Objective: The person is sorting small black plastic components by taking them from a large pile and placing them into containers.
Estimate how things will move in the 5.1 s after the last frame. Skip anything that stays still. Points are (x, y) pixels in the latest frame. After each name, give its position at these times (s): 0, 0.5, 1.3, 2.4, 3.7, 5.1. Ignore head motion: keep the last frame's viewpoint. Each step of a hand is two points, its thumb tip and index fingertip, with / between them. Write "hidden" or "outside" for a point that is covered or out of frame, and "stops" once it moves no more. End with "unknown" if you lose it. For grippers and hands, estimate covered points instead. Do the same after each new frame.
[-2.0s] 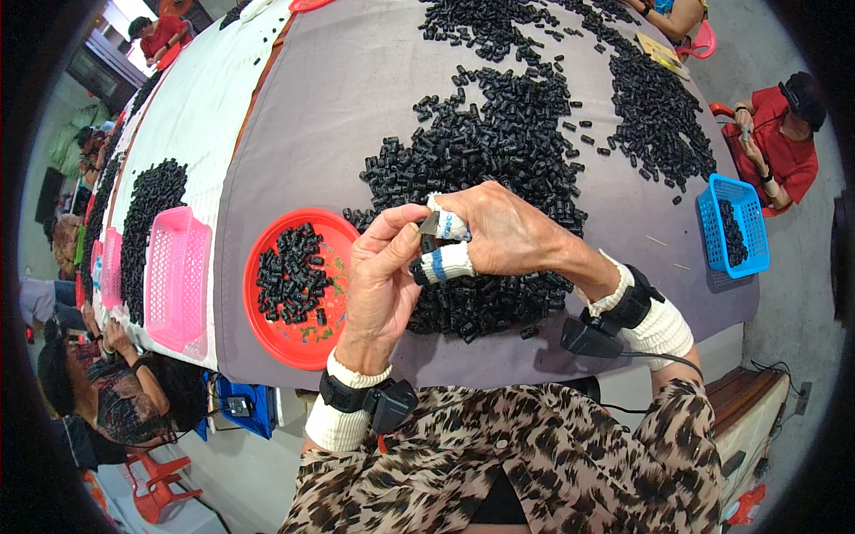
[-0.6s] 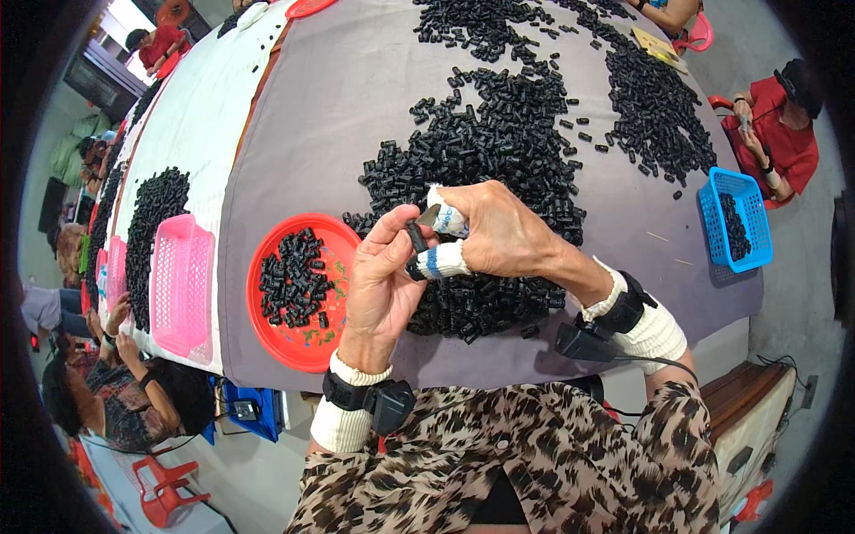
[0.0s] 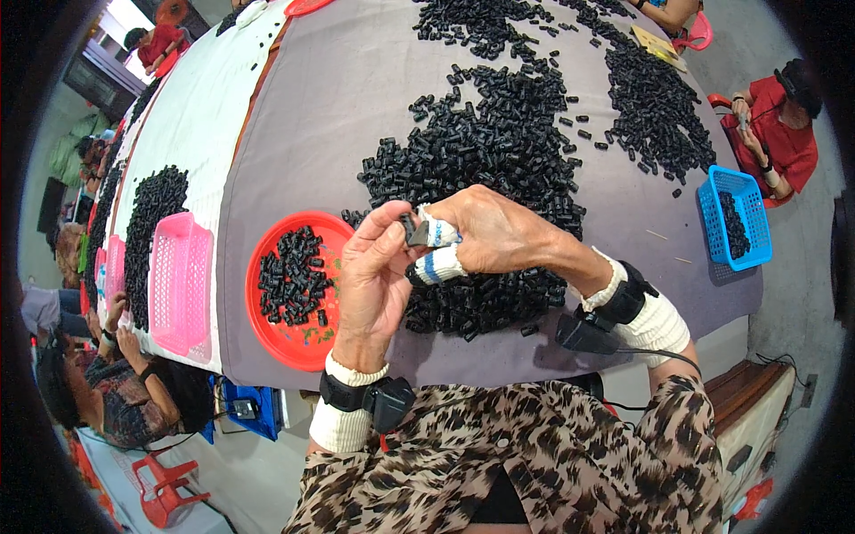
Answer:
small metal trimming blade: (418, 235) (472, 168) (440, 193) (423, 199) (417, 204) (429, 216)
small black plastic component: hidden hidden (417, 201) (402, 207) (411, 226) (427, 237)
left hand: (397, 228)/(406, 203) (379, 255)/(377, 244) (401, 200)/(405, 193) (389, 213)/(392, 193) (395, 212)/(409, 190) (405, 218)/(421, 201)
right hand: (425, 270)/(442, 247) (472, 193)/(488, 194) (426, 218)/(433, 186) (411, 229)/(400, 187) (415, 252)/(436, 214) (431, 260)/(442, 226)

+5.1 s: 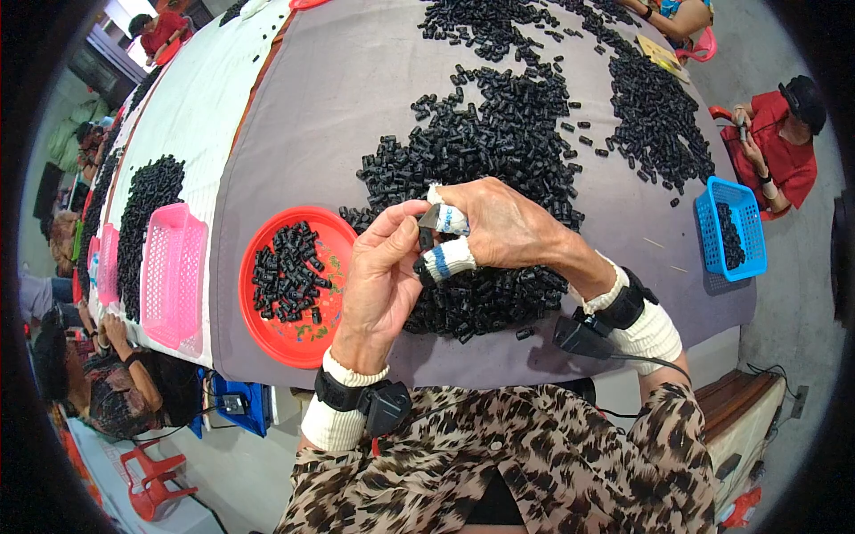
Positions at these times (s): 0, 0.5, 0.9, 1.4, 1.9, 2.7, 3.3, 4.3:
small metal trimming blade: (429, 218) (428, 216) (429, 224) (438, 208) (440, 204) (432, 214) (430, 225) (442, 231)

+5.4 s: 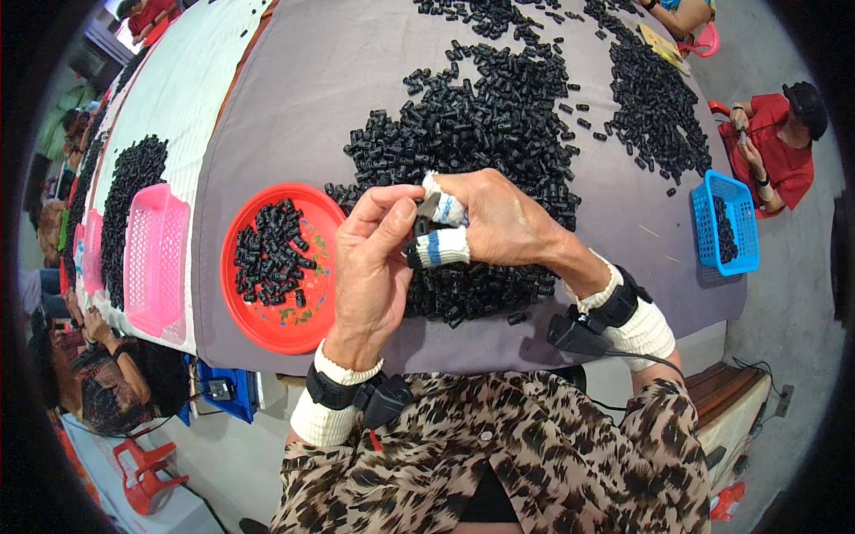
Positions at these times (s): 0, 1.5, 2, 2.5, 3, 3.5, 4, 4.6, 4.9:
small metal trimming blade: (427, 206) (471, 169) (495, 191) (448, 175) (441, 149) (433, 183) (423, 190) (439, 175) (451, 176)
small black plastic component: hidden hidden hidden (427, 208) (408, 199) (413, 204) (417, 213) (419, 205) (421, 196)
left hand: (402, 204)/(414, 193) (284, 235)/(283, 220) (448, 237)/(438, 221) (410, 215)/(420, 195) (390, 205)/(402, 181) (386, 192)/(405, 170) (387, 191)/(409, 173) (393, 193)/(409, 171) (399, 192)/(408, 169)
right hand: (420, 249)/(434, 215) (472, 194)/(478, 194) (497, 214)/(509, 209) (441, 206)/(444, 195) (423, 195)/(428, 173) (419, 241)/(438, 203) (422, 243)/(440, 210) (424, 229)/(448, 203) (431, 215)/(446, 183)

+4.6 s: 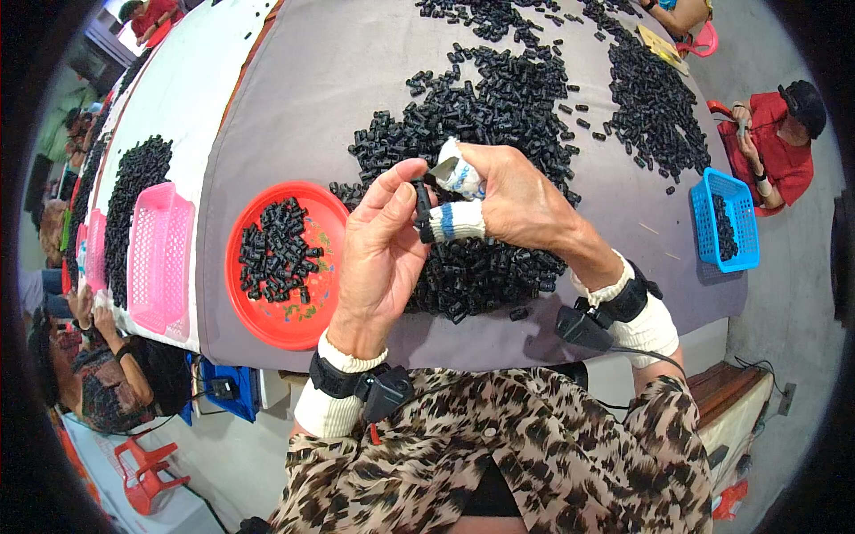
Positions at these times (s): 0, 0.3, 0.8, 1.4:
small metal trimming blade: (442, 170) (454, 171) (474, 173) (441, 183)
right hand: (428, 222)/(451, 197) (435, 208)/(449, 177) (445, 206)/(455, 183) (427, 235)/(450, 204)

